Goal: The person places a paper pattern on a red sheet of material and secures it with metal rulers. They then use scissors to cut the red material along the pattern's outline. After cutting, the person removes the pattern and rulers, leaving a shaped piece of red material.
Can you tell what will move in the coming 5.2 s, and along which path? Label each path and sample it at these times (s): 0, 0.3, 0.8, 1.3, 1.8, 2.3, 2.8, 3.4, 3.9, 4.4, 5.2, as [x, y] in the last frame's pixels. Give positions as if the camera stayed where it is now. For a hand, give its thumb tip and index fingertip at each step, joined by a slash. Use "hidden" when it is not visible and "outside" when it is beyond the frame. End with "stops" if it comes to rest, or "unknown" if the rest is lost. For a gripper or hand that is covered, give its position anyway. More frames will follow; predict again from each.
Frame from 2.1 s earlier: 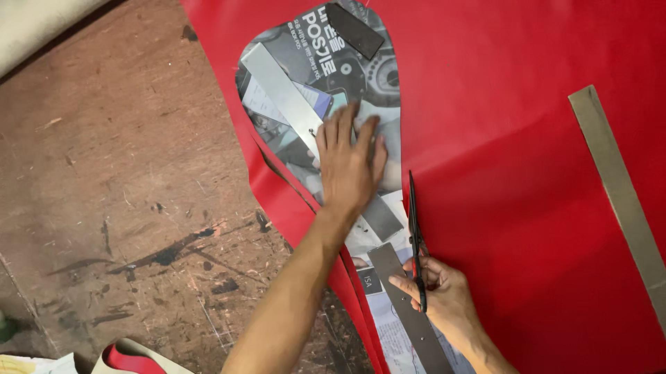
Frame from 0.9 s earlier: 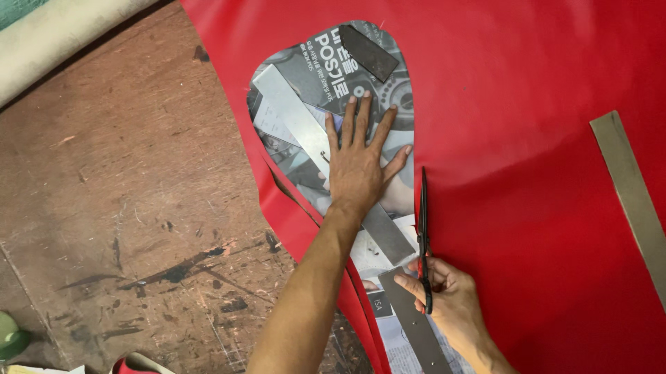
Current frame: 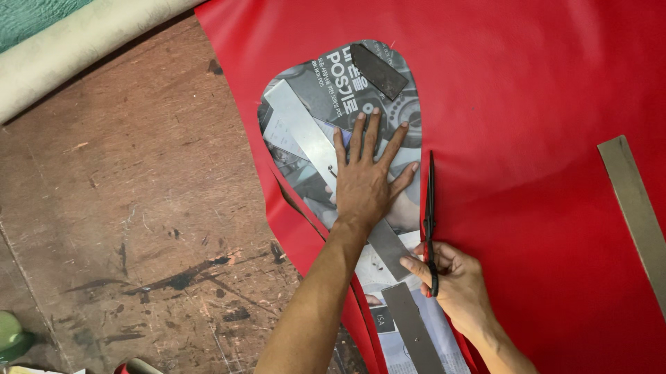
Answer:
black scissors with red handle: [430, 225] [431, 202] [434, 185] [438, 165] [440, 146] [438, 135] [437, 119] [440, 105] [440, 83] [439, 67] [435, 38]
right hand: [406, 262]/[415, 260] [408, 240]/[415, 239] [413, 222]/[419, 218] [419, 204]/[425, 201] [427, 186]/[431, 182] [427, 177]/[432, 173] [427, 164]/[432, 161] [432, 147]/[439, 144] [436, 126]/[444, 123] [444, 110]/[453, 102] [453, 81]/[458, 68]

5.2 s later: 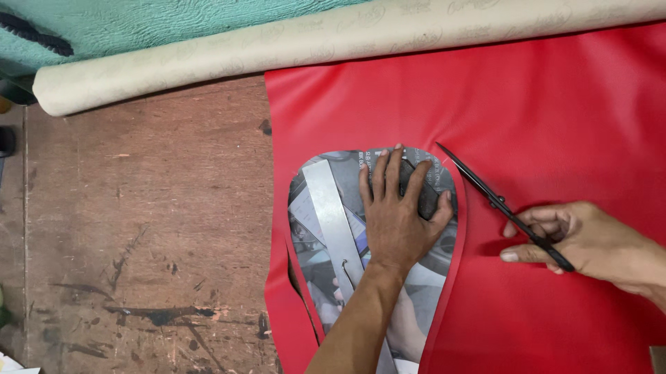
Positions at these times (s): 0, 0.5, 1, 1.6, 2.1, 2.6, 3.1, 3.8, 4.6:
black scissors with red handle: [498, 204] [498, 186] [499, 165] [502, 144] [493, 134] [474, 129] [458, 127] [438, 124] [402, 127]
left hand: [446, 196]/[427, 165] [443, 192]/[418, 158] [443, 189]/[415, 154] [444, 189]/[403, 148] [445, 186]/[400, 147] [443, 184]/[397, 145] [442, 187]/[396, 146] [439, 186]/[394, 149] [437, 188]/[393, 151]
right hand: [505, 257]/[514, 240] [515, 238]/[522, 219] [526, 213]/[529, 192] [544, 186]/[538, 161] [541, 169]/[524, 145] [526, 160]/[510, 137] [511, 157]/[497, 133] [483, 156]/[474, 132] [448, 155]/[440, 133]

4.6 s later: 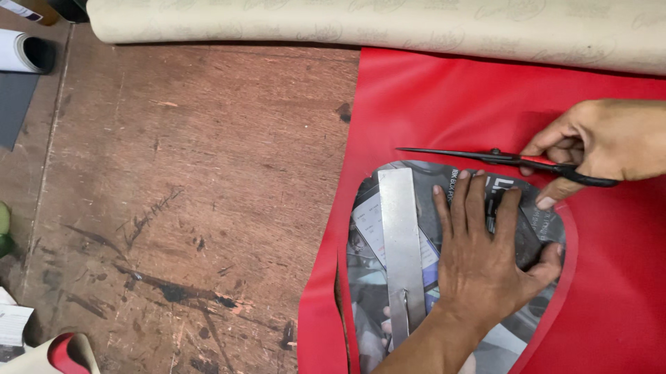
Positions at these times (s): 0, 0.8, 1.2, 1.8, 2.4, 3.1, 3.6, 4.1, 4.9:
black scissors with red handle: [496, 158] [434, 147] [411, 149] outside outside outside [658, 306] [597, 366] outside
left hand: [553, 250]/[511, 195] [556, 250]/[503, 194] [556, 257]/[531, 207] [562, 264]/[547, 216] [567, 269]/[552, 220] [568, 268]/[553, 221] [562, 266]/[546, 221] [557, 272]/[548, 228] outside
right hand: [550, 205]/[542, 176] [493, 193]/[489, 159] [460, 182]/[449, 149] outside outside outside outside/[660, 342] outside/[529, 358] outside

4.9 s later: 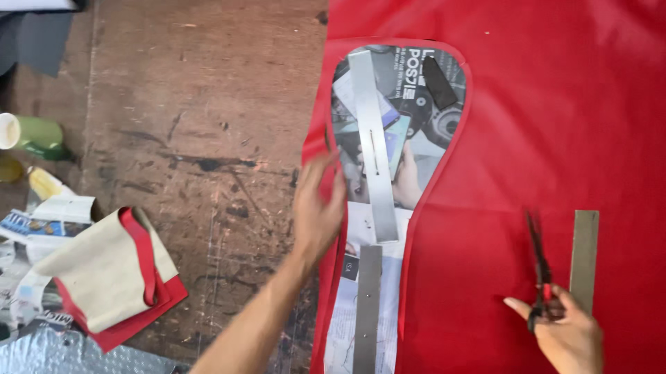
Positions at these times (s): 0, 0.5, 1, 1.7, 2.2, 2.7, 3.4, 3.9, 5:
black scissors with red handle: [542, 275] [540, 303] outside outside outside outside [519, 313] [457, 327] [321, 318]
newspaper pattern: [369, 208] [379, 216] [386, 224] [333, 241] [266, 221] [230, 218] [216, 222] [205, 216] [205, 216]
shaped piece of red material: [321, 161] [321, 211] [323, 218] [300, 202] [274, 184] [256, 178] [239, 187] [227, 181] [227, 181]
silver metal ruler with handle: [374, 149] [374, 149] [374, 149] [354, 196] [318, 220] [279, 233] [258, 236] stops
dark grey metal ruler: [367, 312] [367, 312] [367, 312] [283, 315] [181, 254] [163, 232] [146, 241] stops
small black flat weight: [439, 83] [439, 83] [439, 83] [437, 170] [373, 282] [312, 306] [302, 309] stops
left hand: [337, 188]/[335, 169] outside/[319, 361] outside/[326, 367] [221, 350]/[211, 331] [112, 219]/[109, 205] [100, 152]/[95, 145] [327, 265]/[327, 241] [342, 267]/[344, 237] [340, 265]/[344, 239]
right hand: [522, 300]/[536, 292] [524, 331]/[569, 295] [461, 274]/[481, 238] [360, 257]/[374, 222] [276, 287]/[313, 267] [239, 313]/[278, 291] [503, 348]/[533, 337] [450, 367]/[476, 339] [309, 346]/[328, 342]

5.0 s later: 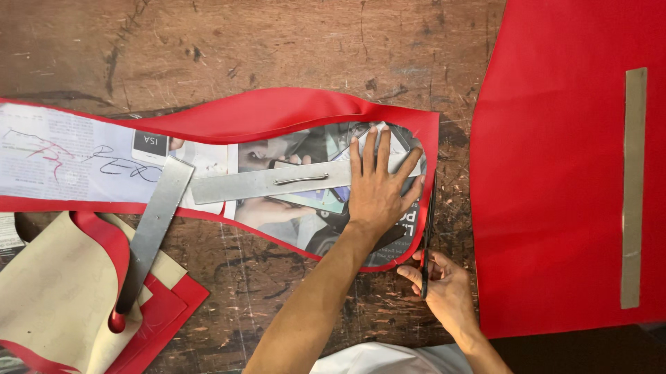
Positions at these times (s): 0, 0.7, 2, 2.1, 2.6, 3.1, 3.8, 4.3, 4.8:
black scissors with red handle: [427, 239] [433, 235] [445, 215] [445, 216] [452, 206] [454, 193] [456, 179] [456, 172] [457, 172]
left hand: [419, 178]/[418, 147] [420, 177]/[418, 147] [425, 187]/[416, 143] [425, 187]/[415, 143] [425, 187]/[414, 143] [424, 187]/[406, 137] [423, 185]/[407, 136] [420, 180]/[400, 137] [397, 155]/[387, 128]
right hand: [401, 271]/[412, 260] [406, 270]/[417, 260] [425, 258]/[431, 248] [426, 258]/[432, 247] [439, 252]/[442, 239] [447, 243]/[449, 230] [460, 231]/[458, 216] [464, 222]/[466, 211] [472, 222]/[470, 209]

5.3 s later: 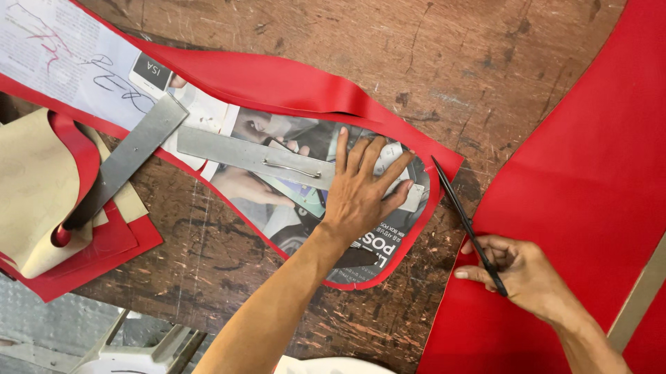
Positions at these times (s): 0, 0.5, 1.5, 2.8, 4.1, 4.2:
black scissors with red handle: [465, 221] [470, 214] [472, 193] [471, 174] [470, 158] [469, 158]
left hand: [409, 185]/[411, 153] [410, 183]/[403, 148] [408, 182]/[397, 143] [409, 184]/[393, 142] [411, 184]/[392, 148] [411, 184]/[392, 148]
right hand: [461, 276]/[465, 255] [465, 262]/[476, 244] [479, 241]/[487, 222] [485, 223]/[490, 195] [491, 206]/[495, 179] [491, 207]/[497, 180]

